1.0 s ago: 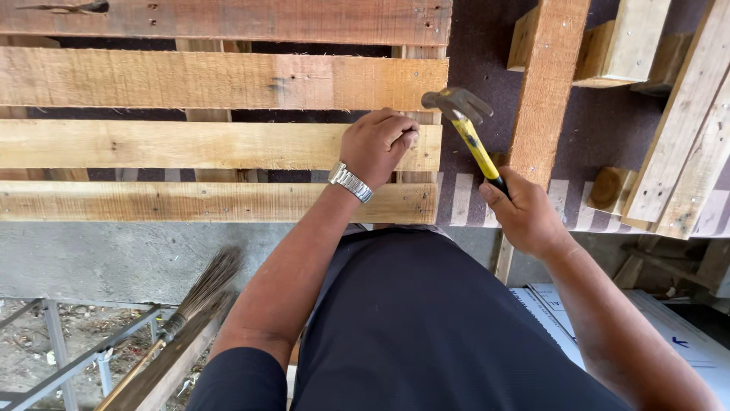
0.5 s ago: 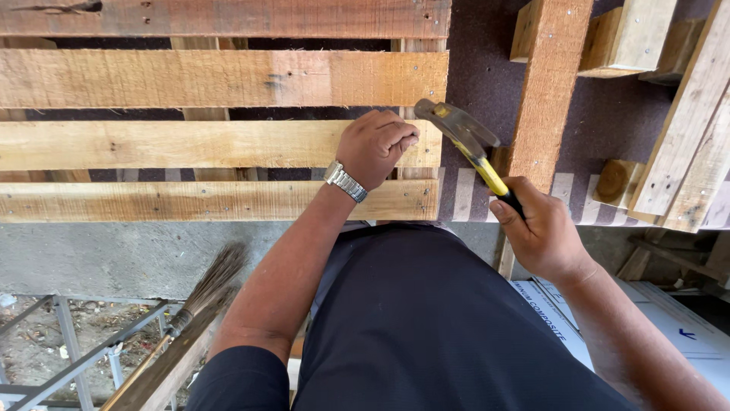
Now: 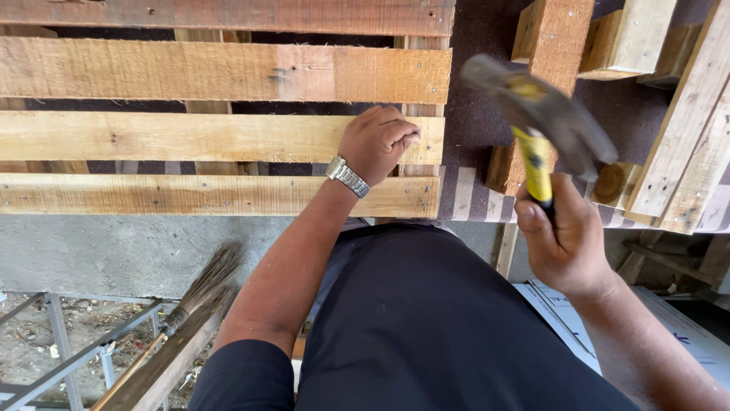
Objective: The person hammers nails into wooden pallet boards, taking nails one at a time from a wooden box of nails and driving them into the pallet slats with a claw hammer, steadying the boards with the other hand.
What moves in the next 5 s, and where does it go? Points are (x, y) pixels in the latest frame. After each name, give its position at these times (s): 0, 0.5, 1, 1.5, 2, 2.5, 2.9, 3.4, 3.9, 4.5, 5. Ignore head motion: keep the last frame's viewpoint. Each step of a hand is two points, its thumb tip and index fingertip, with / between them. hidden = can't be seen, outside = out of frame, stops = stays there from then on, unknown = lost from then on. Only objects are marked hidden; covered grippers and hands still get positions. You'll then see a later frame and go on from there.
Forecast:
claw hammer with yellow and black handle: (534, 148) (684, 200) (695, 233) (687, 230) (533, 180) (457, 165) (532, 181) (451, 149) (281, 166) (118, 173) outside
left hand: (414, 136)/(413, 136) (351, 98)/(350, 96) (339, 97)/(333, 88) (336, 99)/(331, 86) (336, 99)/(331, 83) (331, 95)/(326, 76) (325, 101)/(323, 87) (293, 160)/(286, 137) (187, 217)/(191, 206) outside outside
right hand: (520, 204)/(522, 204) (598, 224)/(581, 207) (626, 233)/(596, 207) (553, 206)/(544, 187) (506, 213)/(517, 209) (490, 201)/(505, 200) (503, 207)/(509, 206) (465, 192)/(479, 204) (304, 203)/(325, 198) (128, 212)/(160, 200) (17, 175)/(42, 168)

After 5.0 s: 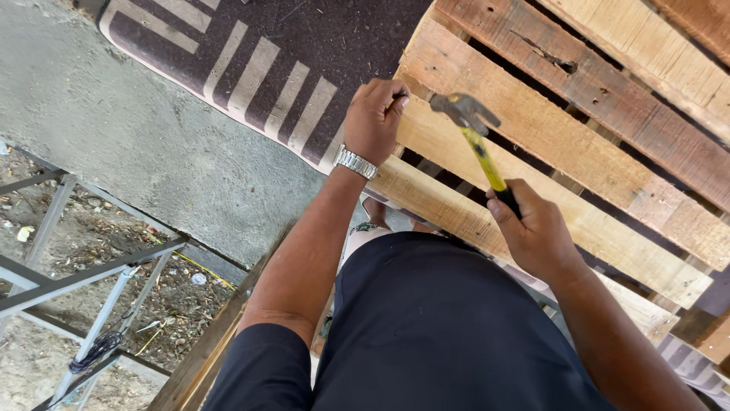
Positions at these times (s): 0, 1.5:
claw hammer with yellow and black handle: (481, 151) (585, 147)
left hand: (405, 99)/(405, 93) (380, 98)/(370, 79)
right hand: (492, 201)/(493, 198) (503, 177)/(502, 173)

